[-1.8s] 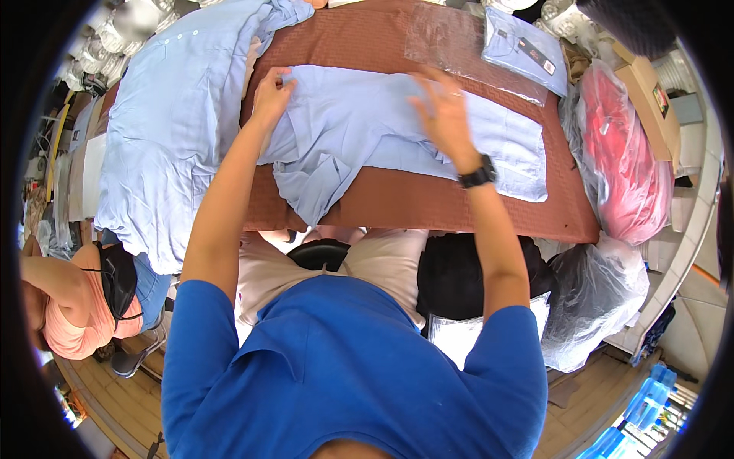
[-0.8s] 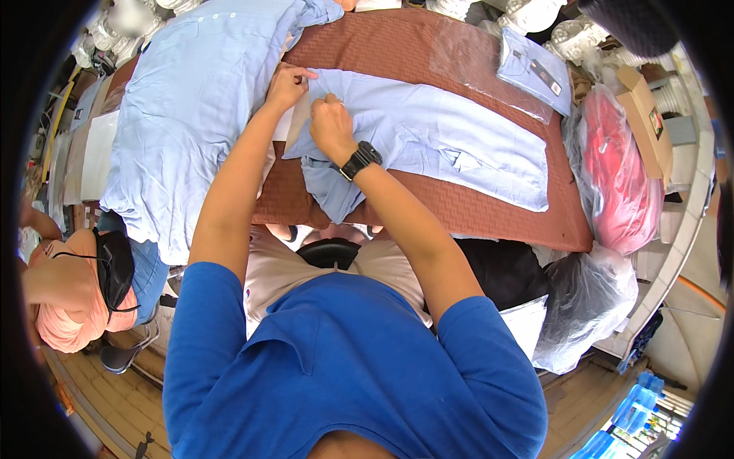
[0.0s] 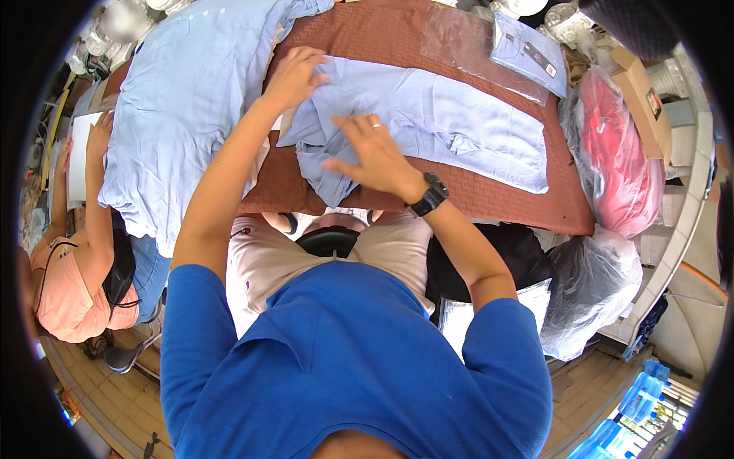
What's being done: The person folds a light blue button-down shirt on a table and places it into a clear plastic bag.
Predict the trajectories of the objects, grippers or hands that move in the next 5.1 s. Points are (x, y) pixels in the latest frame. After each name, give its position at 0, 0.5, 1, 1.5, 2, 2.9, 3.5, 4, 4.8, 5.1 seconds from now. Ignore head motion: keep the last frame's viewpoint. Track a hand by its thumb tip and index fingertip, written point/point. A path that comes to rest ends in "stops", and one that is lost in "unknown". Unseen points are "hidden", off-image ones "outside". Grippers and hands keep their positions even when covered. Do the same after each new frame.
light blue button-down shirt: (401, 117) (397, 119) (406, 113) (410, 114) (418, 114) (411, 113) stops
left hand: (319, 77)/(328, 69) (325, 75)/(335, 86) (347, 93)/(335, 94) (344, 81)/(334, 88) (349, 76)/(340, 80) (341, 80)/(334, 83) (291, 132)/(290, 105) (274, 140)/(284, 126) (290, 128)/(285, 112) (288, 127)/(284, 110)
right hand: (333, 160)/(338, 127) (352, 103)/(354, 101) (483, 76)/(488, 82) (468, 98)/(474, 95) (491, 102)/(504, 92) (405, 96)/(409, 71) (343, 125)/(348, 95) stops

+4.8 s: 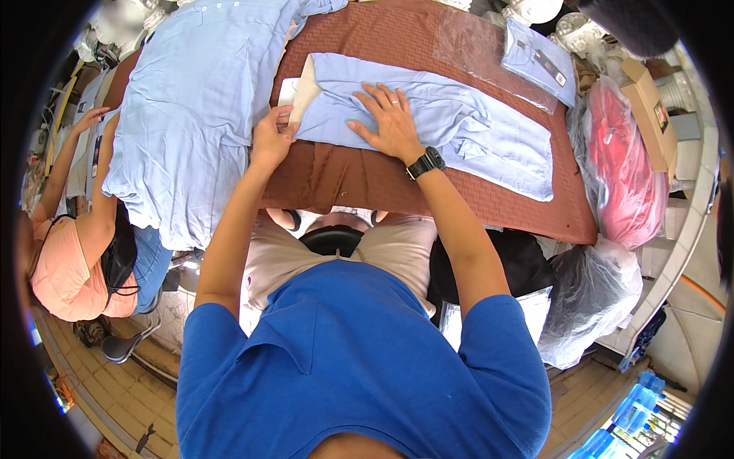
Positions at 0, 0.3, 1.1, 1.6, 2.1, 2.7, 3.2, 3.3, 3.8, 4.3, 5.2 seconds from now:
light blue button-down shirt: (416, 116) (416, 117) (415, 116) (415, 116) (417, 114) (426, 119) (429, 123) (431, 123) (419, 119) stops
left hand: (299, 125)/(294, 109) (297, 125)/(293, 107) (297, 122)/(296, 104) (298, 118)/(294, 98) (324, 103)/(336, 96) (449, 120)/(450, 102) (472, 144)/(477, 117) (472, 145)/(477, 119) (470, 144)/(473, 118) (480, 134)/(485, 120) (471, 129)/(472, 118)
right hand: (352, 125)/(359, 94) (350, 127)/(358, 94) (346, 100)/(347, 94) (347, 105)/(348, 97) (452, 95)/(457, 85) (493, 116)/(503, 114) (532, 162)/(548, 169) (536, 158)/(548, 160) (503, 131)/(509, 128) (504, 178)/(512, 171) (492, 136)/(492, 140)

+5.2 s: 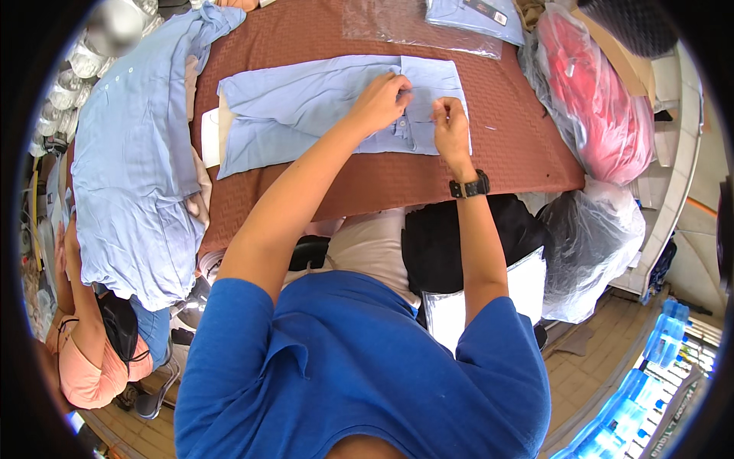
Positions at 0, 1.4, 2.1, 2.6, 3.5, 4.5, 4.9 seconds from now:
light blue button-down shirt: (344, 109) (347, 106) (318, 107) (280, 111) (274, 113) (280, 111) (283, 109)
left hand: (410, 101)/(409, 89) (410, 112)/(405, 80) (364, 66)/(362, 55) (239, 90)/(252, 91) (223, 114)/(221, 95) (241, 179)/(240, 167) (234, 113)/(220, 109)
right hand: (434, 103)/(436, 107) (451, 104)/(469, 108) (404, 53)/(417, 45) (239, 114)/(244, 100) (293, 117)/(291, 93) (324, 78)/(341, 59) (327, 75)/(349, 81)

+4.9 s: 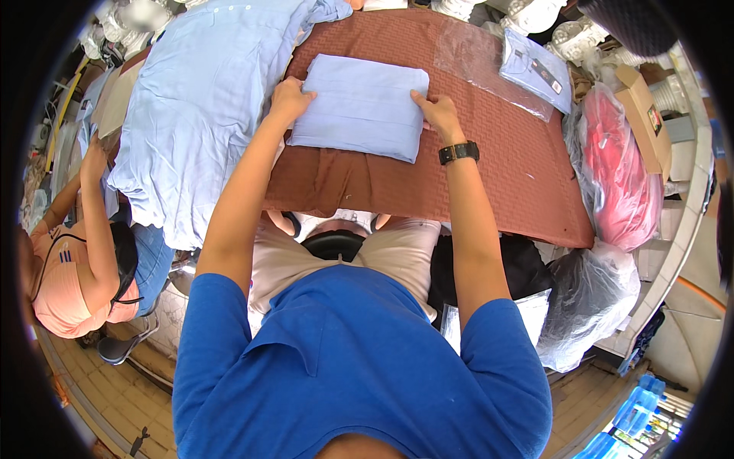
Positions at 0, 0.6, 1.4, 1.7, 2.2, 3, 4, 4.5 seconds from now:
light blue button-down shirt: (360, 107) (367, 106) (364, 111) (368, 113) (368, 110) (409, 94) (393, 117) (396, 119)
left hand: (314, 94)/(300, 85) (323, 93)/(298, 78) (313, 136)/(282, 124) (318, 143)/(290, 134) (313, 143)/(295, 134) (341, 110)/(347, 105) (405, 95)/(414, 80) (382, 67)/(389, 57)
right hand: (410, 92)/(422, 104) (414, 96)/(438, 103) (332, 65)/(340, 47) (331, 75)/(339, 60) (332, 66)/(330, 54) (474, 130)/(469, 120) (430, 133)/(446, 110) (440, 109)/(448, 103)

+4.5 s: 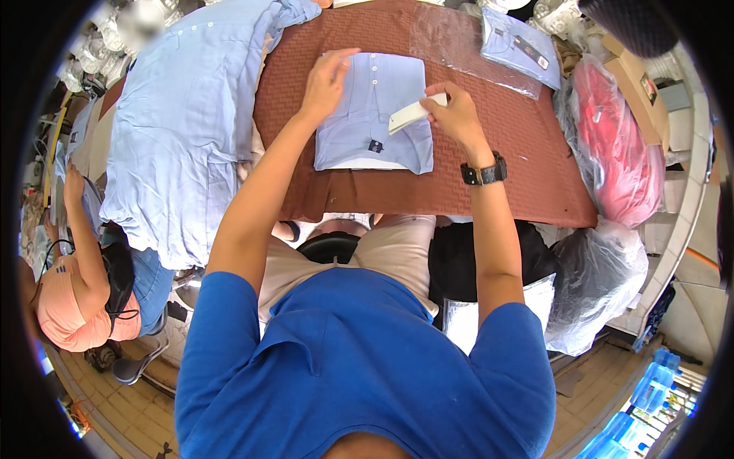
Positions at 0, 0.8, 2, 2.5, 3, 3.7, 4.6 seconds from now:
left hand: (352, 63)/(359, 51) (384, 82)/(385, 58) (384, 69)/(377, 49) (406, 100)/(402, 74) (368, 80)/(360, 60) (326, 165)/(322, 151) (309, 170)/(302, 164)
right hand: (417, 98)/(426, 91) (390, 75)/(394, 55) (413, 59)/(413, 55) (444, 65)/(445, 60) (449, 107)/(453, 110) (419, 159)/(426, 143) (444, 76)/(444, 64)

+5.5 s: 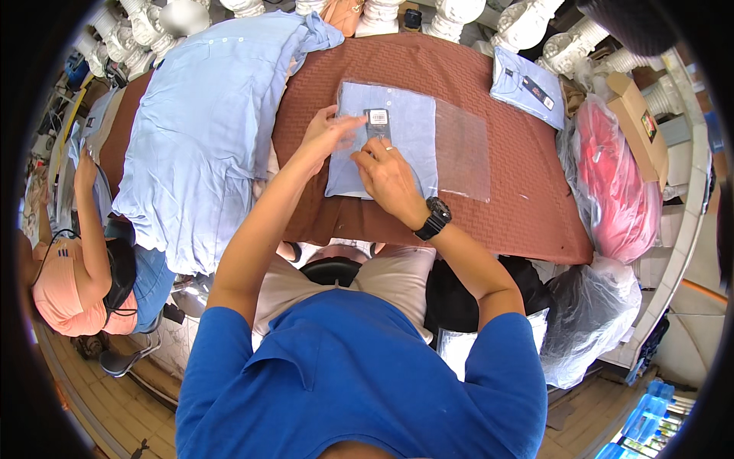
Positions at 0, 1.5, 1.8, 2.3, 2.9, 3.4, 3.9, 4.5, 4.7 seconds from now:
light blue button-down shirt: (384, 143) (384, 143) (384, 143) (382, 146) (386, 145) (401, 151) (409, 160) stops
clear plastic bag: (413, 140) (389, 51) (381, 71) (383, 60) (381, 57) (383, 56) (385, 61) stops
left hand: (354, 119)/(338, 108) (356, 88)/(370, 74) (367, 130)/(374, 112) (373, 82)/(394, 74) (352, 70)/(380, 60) (371, 61)/(380, 53) (388, 89)/(403, 82) (394, 95)/(416, 78) (390, 80)/(404, 69)
right hand: (360, 165)/(357, 156) (423, 97)/(428, 94) (417, 118)/(421, 114) (409, 111)/(429, 117) (414, 111)/(409, 109) (440, 129)/(431, 124) (453, 151)/(446, 143) (447, 141)/(442, 133) (447, 141)/(443, 134)

